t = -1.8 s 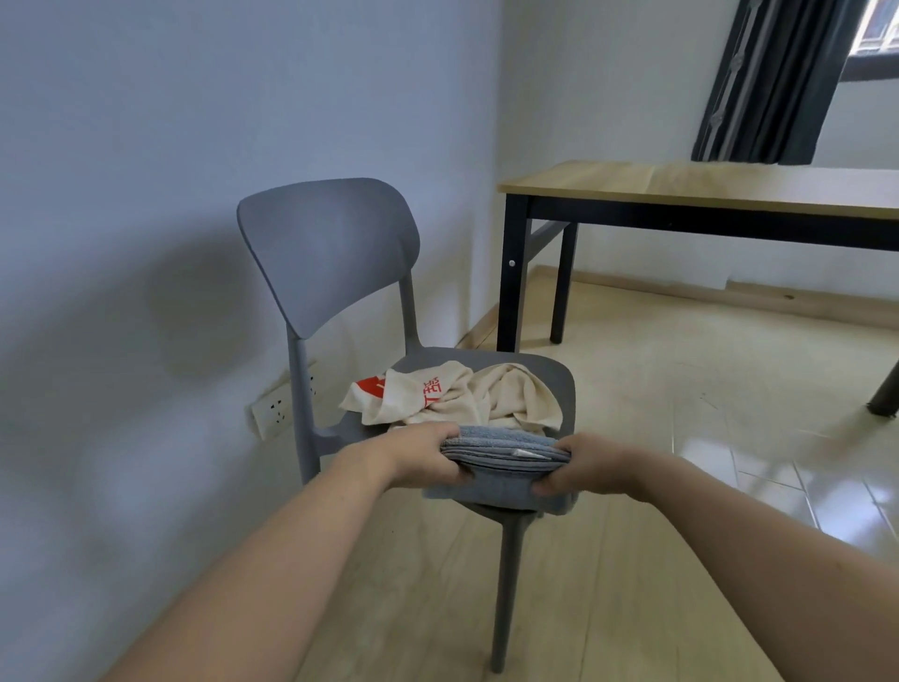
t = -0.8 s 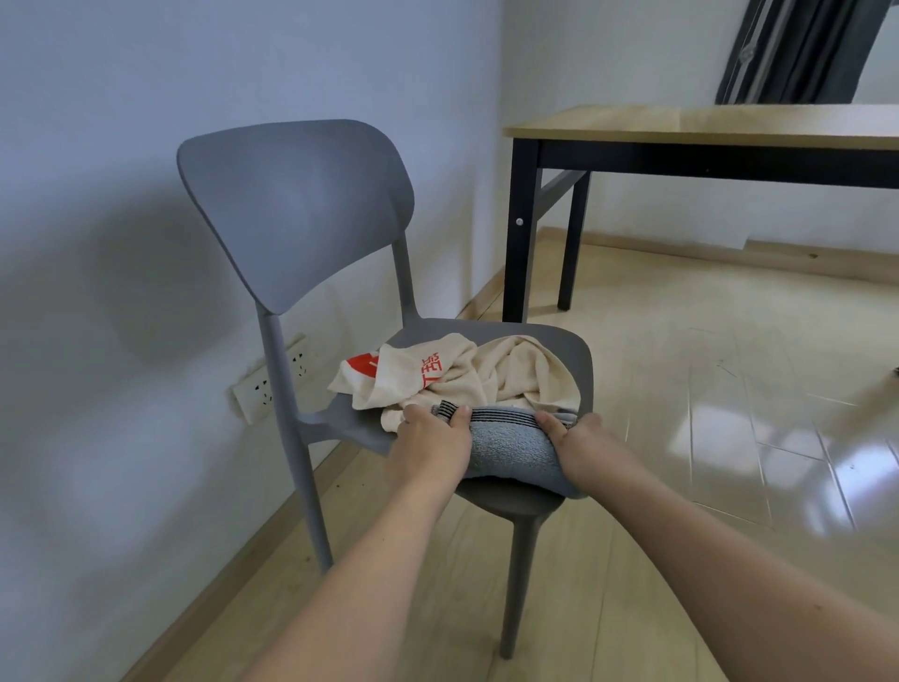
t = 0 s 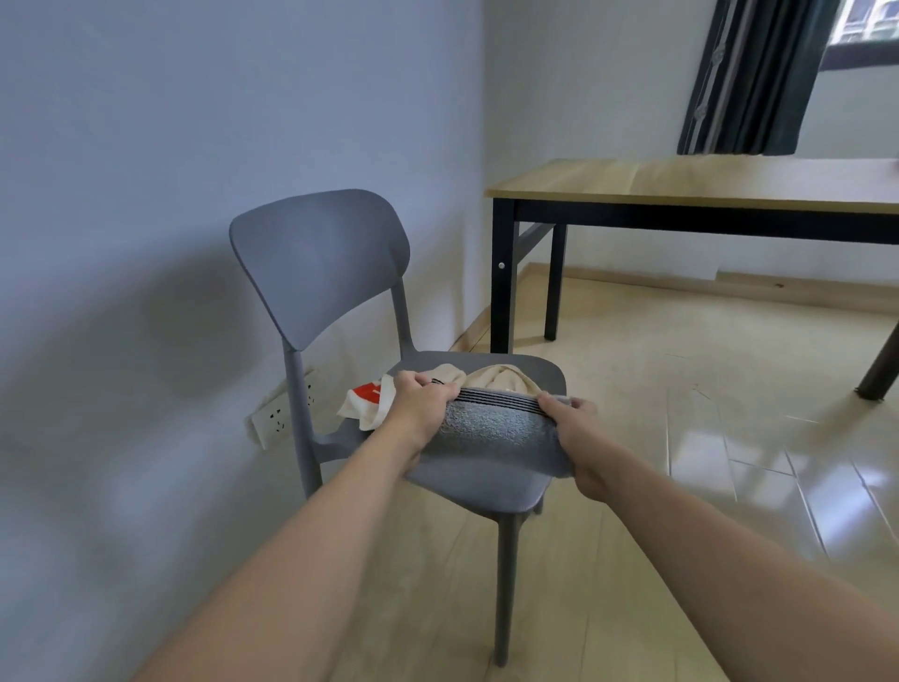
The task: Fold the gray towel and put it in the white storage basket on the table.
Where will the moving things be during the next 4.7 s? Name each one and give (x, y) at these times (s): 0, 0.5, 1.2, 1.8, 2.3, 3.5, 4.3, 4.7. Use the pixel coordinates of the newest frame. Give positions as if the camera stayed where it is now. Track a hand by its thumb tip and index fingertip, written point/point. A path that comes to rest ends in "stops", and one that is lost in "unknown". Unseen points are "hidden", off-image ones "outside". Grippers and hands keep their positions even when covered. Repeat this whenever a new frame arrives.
gray striped towel: (494, 427) (506, 369) outside outside outside outside outside outside
left hand: (452, 379)/(436, 383) (468, 324)/(465, 349) outside outside outside outside outside outside
right hand: (536, 389)/(545, 406) (544, 327)/(543, 352) outside outside outside outside outside outside

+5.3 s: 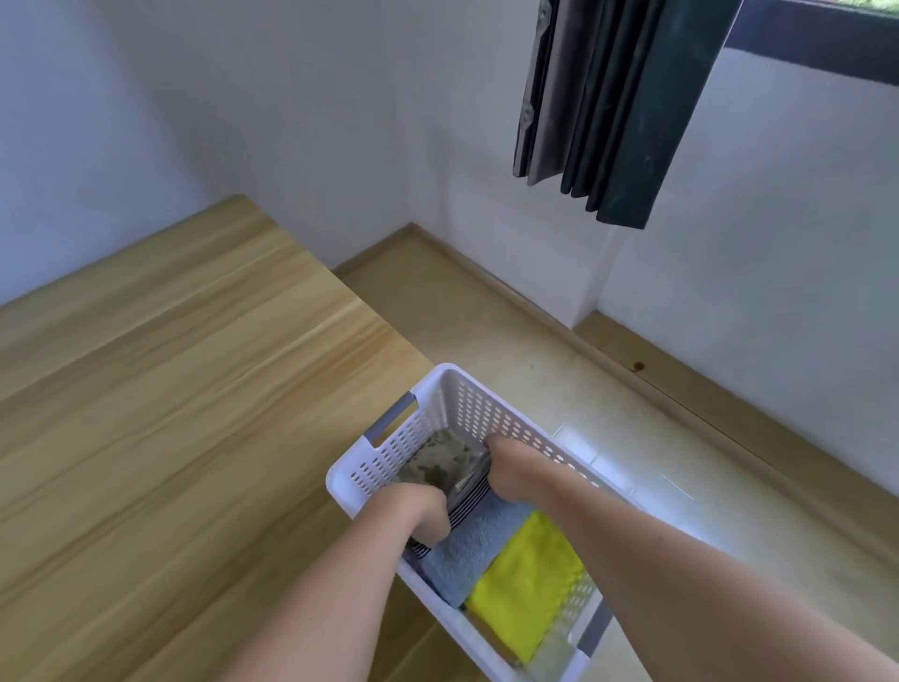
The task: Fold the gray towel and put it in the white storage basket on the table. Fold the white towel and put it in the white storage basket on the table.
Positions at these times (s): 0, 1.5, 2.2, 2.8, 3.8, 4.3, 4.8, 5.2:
left hand: (428, 524)/(426, 528) (377, 536)/(372, 502) outside outside outside outside outside outside
right hand: (499, 465)/(490, 453) (485, 570)/(487, 519) outside outside outside outside outside outside

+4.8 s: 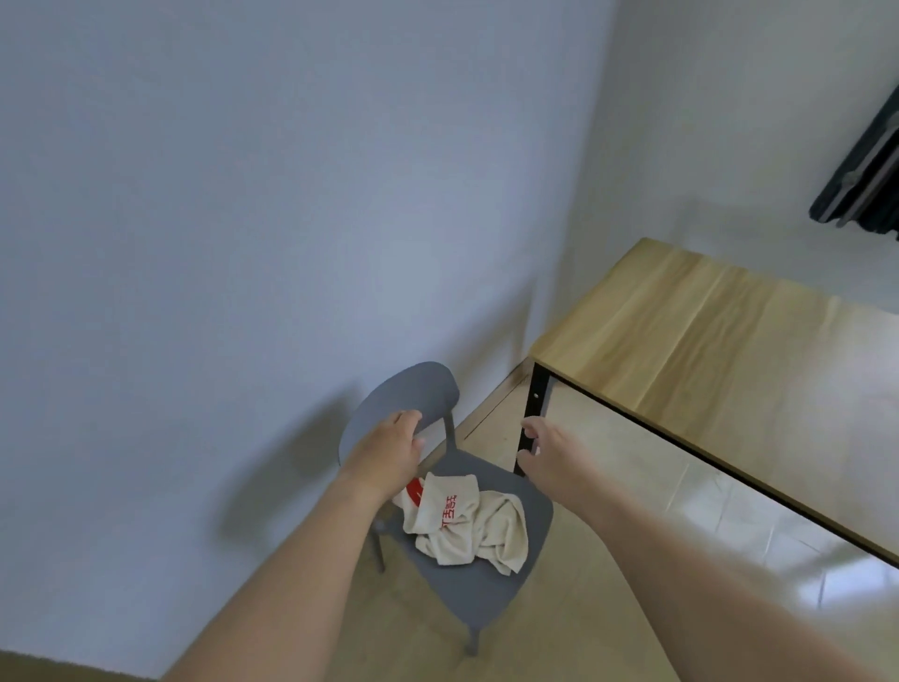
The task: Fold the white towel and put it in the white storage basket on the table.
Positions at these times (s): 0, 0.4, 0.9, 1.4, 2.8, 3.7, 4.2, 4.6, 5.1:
white towel with red print: (464, 522) (464, 522) (464, 522) (461, 532) (443, 667) outside outside outside outside
left hand: (420, 431)/(419, 408) (409, 452)/(409, 456) (428, 518)/(424, 513) (427, 518)/(423, 521) (349, 626)/(370, 608) (355, 655)/(347, 651) outside/(340, 680) outside (419, 634)/(394, 625)
right hand: (520, 450)/(523, 417) (467, 441)/(469, 421) (448, 485)/(451, 463) (446, 499)/(446, 493) (568, 648)/(546, 623) outside/(422, 680) outside outside (558, 676)/(582, 656)

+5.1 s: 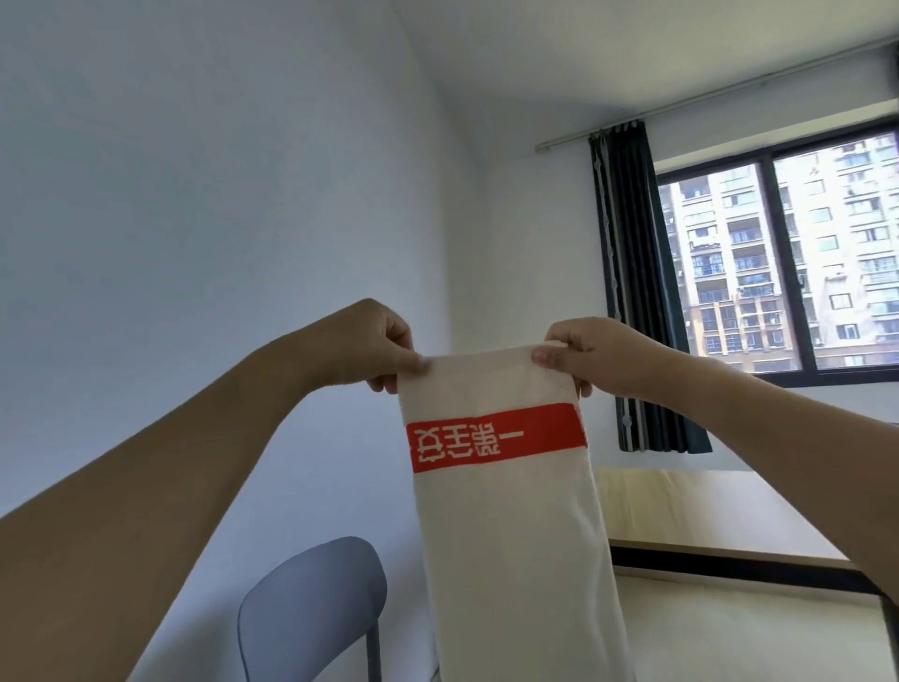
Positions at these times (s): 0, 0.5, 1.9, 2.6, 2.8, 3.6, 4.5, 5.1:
white towel with red print: (517, 548) (454, 488) outside outside outside outside (438, 638) outside
left hand: (429, 365)/(406, 377) (404, 314)/(406, 308) outside outside outside outside (382, 537)/(390, 544) outside
right hand: (531, 349)/(547, 370) (482, 330)/(498, 325) outside outside outside outside (475, 537)/(463, 542) outside

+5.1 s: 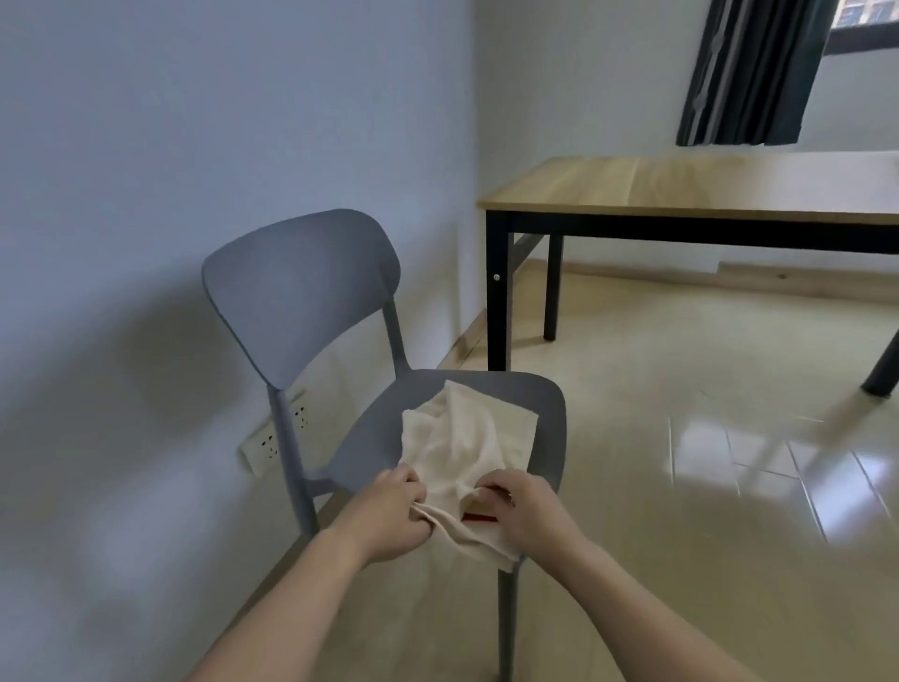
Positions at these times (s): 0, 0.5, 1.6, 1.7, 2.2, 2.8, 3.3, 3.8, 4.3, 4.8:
white towel with red print: (466, 457) (477, 459) (488, 483) (488, 485) (495, 500) (493, 506) (500, 509) stops
left hand: (427, 516)/(414, 520) (468, 515)/(473, 488) (485, 467)/(480, 472) (482, 470)/(480, 455) (483, 496)/(489, 475) (459, 493)/(465, 479) (472, 516)/(481, 509) (496, 521)/(493, 511) (506, 537)/(497, 494) (506, 565)/(489, 505)
right hand: (481, 487)/(471, 497) (524, 472)/(513, 471) (530, 489)/(529, 494) (532, 488)/(529, 491) (548, 489)/(539, 480) (533, 516)/(527, 514) (541, 492)/(540, 504) (538, 516)/(539, 517) (541, 516)/(540, 525) (546, 496)/(544, 514)

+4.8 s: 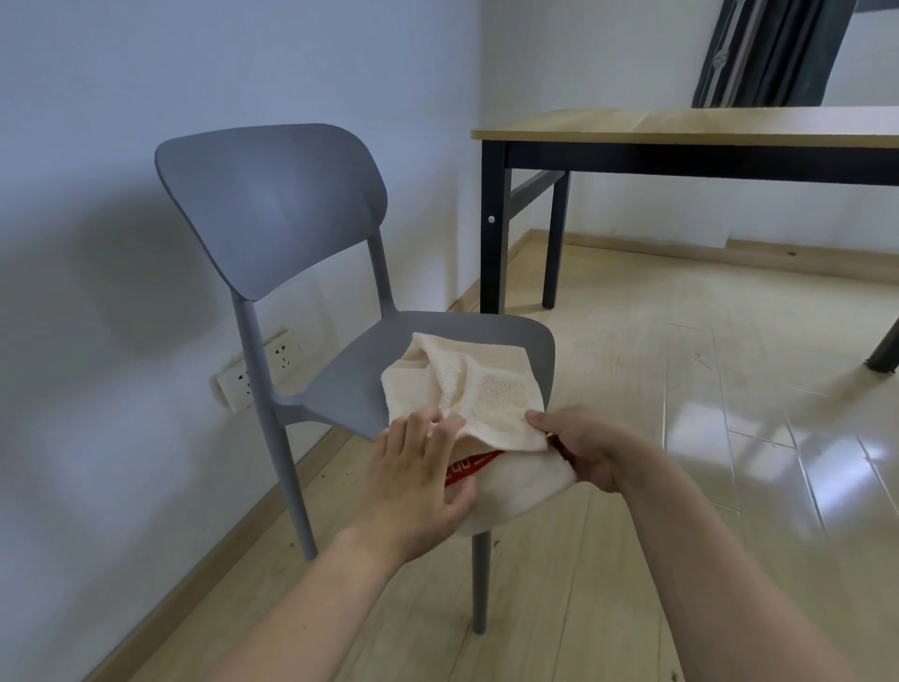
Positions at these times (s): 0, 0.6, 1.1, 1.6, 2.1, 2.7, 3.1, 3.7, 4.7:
white towel with red print: (480, 425) (473, 404) (486, 414) (492, 446) (501, 459) (501, 467) (503, 496) (532, 537) (598, 588)
left hand: (476, 480)/(462, 420) (504, 480)/(468, 406) (461, 414)/(441, 415) (463, 442)/(452, 452) (472, 438)/(472, 431) (461, 421)/(457, 421) (435, 412)/(439, 418) (503, 468)/(465, 370) (579, 479)/(533, 407)
right hand: (525, 418)/(522, 437) (506, 367)/(500, 389) (522, 357)/(499, 350) (507, 404)/(520, 362) (524, 403)/(525, 401) (532, 394)/(536, 384) (521, 425)/(495, 425) (531, 418)/(512, 415) (576, 413)/(558, 421)

